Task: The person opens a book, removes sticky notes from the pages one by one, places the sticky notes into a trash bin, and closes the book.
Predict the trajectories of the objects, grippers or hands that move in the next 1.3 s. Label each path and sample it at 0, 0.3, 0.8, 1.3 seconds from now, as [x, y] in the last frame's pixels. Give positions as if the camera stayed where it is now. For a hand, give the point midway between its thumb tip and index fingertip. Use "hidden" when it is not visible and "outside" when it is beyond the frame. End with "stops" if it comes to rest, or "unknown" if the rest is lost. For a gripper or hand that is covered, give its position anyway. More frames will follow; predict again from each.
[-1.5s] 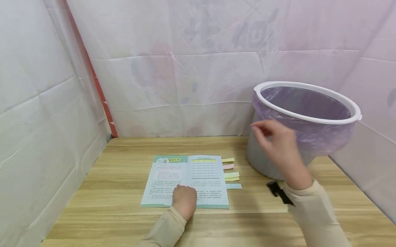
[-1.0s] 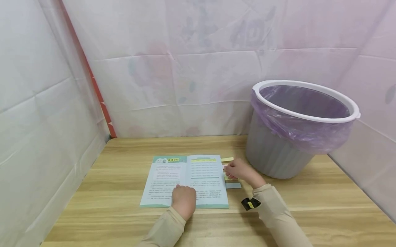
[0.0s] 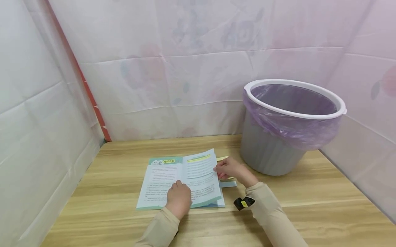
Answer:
left hand: [191, 199] [214, 204] [214, 197] unknown
right hand: [221, 173] [219, 181] [207, 171] unknown

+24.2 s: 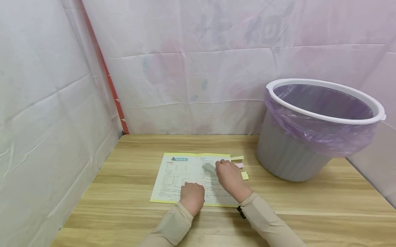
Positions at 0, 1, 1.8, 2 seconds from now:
wide pale green sticky note: [210, 168] [220, 158] [274, 107] [317, 95]
right hand: [225, 172] [237, 161] [303, 115] [352, 97]

